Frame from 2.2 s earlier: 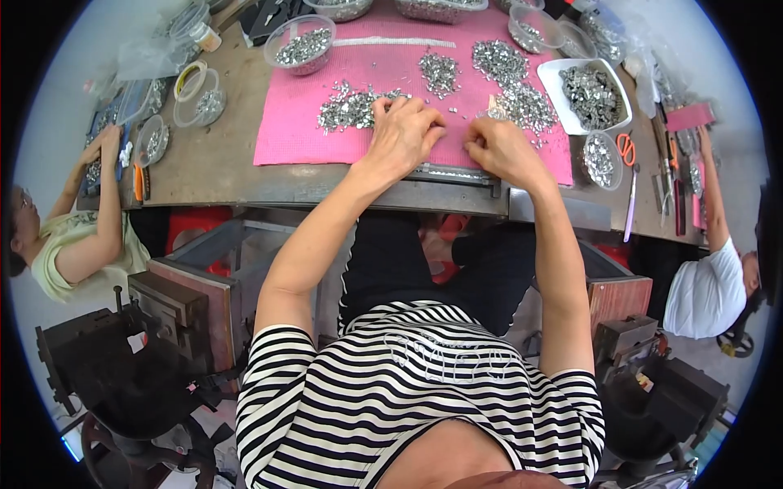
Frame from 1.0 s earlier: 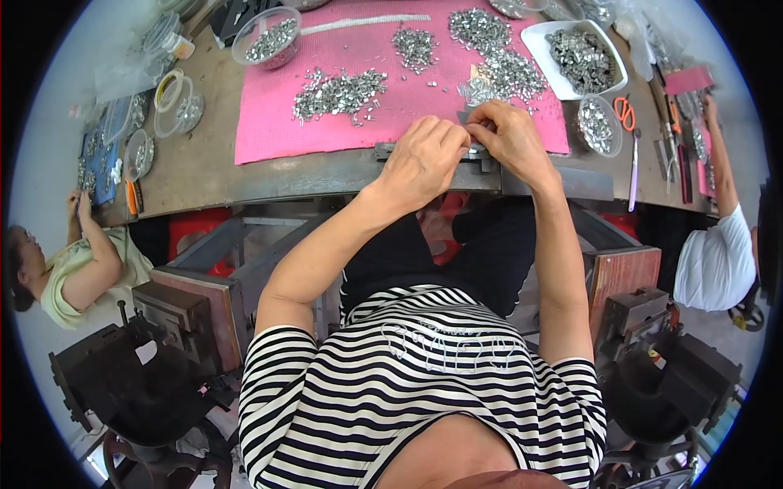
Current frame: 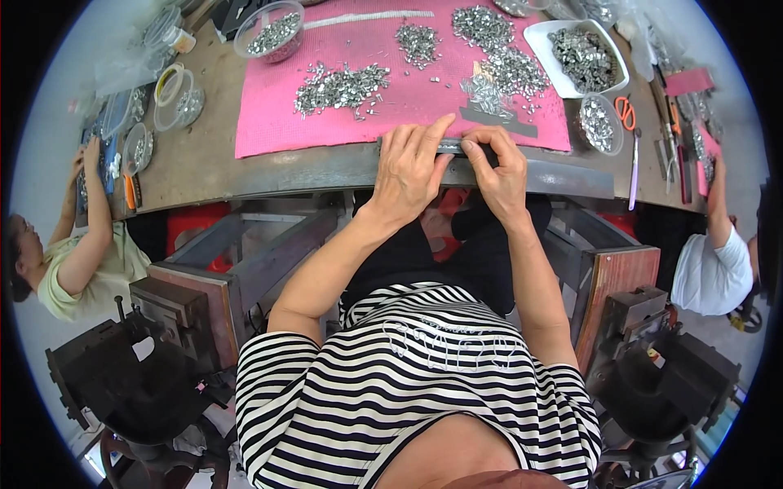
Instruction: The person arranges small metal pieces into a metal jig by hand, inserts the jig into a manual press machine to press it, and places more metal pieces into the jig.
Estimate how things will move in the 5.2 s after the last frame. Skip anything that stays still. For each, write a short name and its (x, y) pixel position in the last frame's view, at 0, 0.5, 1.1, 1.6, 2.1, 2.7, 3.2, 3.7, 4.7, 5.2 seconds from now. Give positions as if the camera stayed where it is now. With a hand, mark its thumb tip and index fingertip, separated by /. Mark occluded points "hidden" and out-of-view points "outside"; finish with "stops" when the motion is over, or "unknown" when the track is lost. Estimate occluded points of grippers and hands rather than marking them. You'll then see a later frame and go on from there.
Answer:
slotted dark metal jig: (445, 148) (441, 146) (440, 147) (480, 148) stops
right hand: (464, 143)/(470, 142) (464, 153)/(466, 144) (483, 146)/(480, 136) (515, 128)/(515, 121) (505, 124)/(511, 121) (518, 130)/(523, 128) (520, 132)/(525, 129) (522, 130)/(526, 128) (485, 111)/(491, 108) (502, 124)/(504, 119)

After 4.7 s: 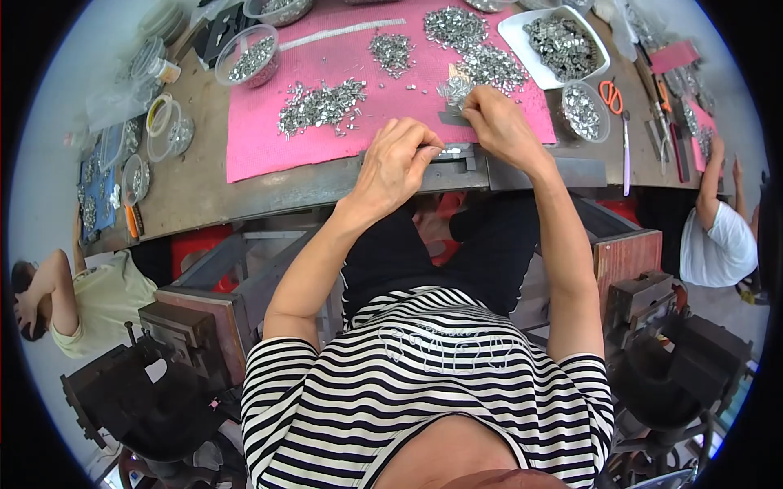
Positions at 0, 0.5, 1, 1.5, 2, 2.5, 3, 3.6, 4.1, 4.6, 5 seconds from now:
slotted dark metal jig: (445, 154) (445, 154) (445, 154) (445, 154) (445, 154) (439, 153) (432, 155) (430, 154) (436, 155) (448, 153) (448, 153)
left hand: (433, 148)/(431, 142) (436, 152)/(435, 148) (451, 114)/(447, 107) (440, 107)/(438, 101) (416, 127)/(415, 119) (430, 144)/(424, 137) (422, 144)/(422, 138) (421, 143)/(422, 138) (432, 145)/(431, 140) (439, 149)/(439, 143) (442, 148)/(439, 143)
right hand: (465, 112)/(471, 108) (484, 123)/(485, 117) (484, 125)/(485, 120) (479, 117)/(480, 112) (454, 109)/(462, 108) (465, 140)/(465, 135) (456, 147)/(456, 142) (450, 153)/(451, 146) (457, 153)/(453, 139) (472, 140)/(467, 132) (470, 139)/(466, 132)

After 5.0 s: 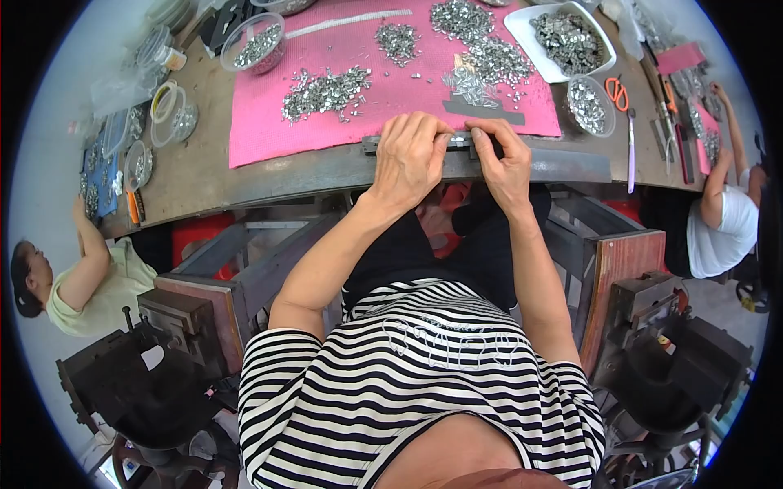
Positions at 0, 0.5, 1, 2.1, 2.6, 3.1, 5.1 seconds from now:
slotted dark metal jig: (453, 142) (457, 141) (410, 142) stops
left hand: (447, 137)/(444, 132) (447, 145)/(448, 136) (345, 118)/(342, 113) (350, 121)/(347, 117) (388, 133)/(386, 128) (401, 140)/(399, 134) (342, 117)/(342, 111)
right hand: (475, 129)/(471, 123) (477, 130)/(473, 123) (387, 97)/(381, 91) (425, 135)/(425, 128) (423, 138)/(419, 130) (424, 143)/(418, 135) (425, 139)/(424, 131)

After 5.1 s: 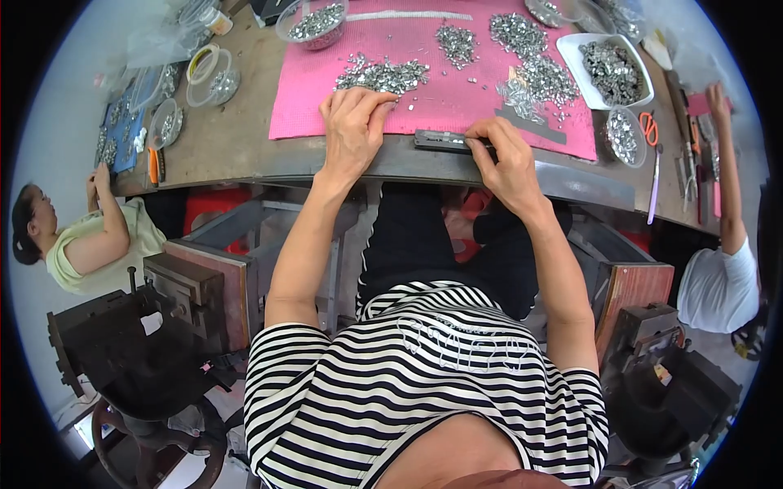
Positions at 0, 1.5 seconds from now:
left hand: (392, 108)/(394, 102) (424, 117)/(421, 113)
right hand: (472, 143)/(473, 136) (461, 102)/(465, 98)

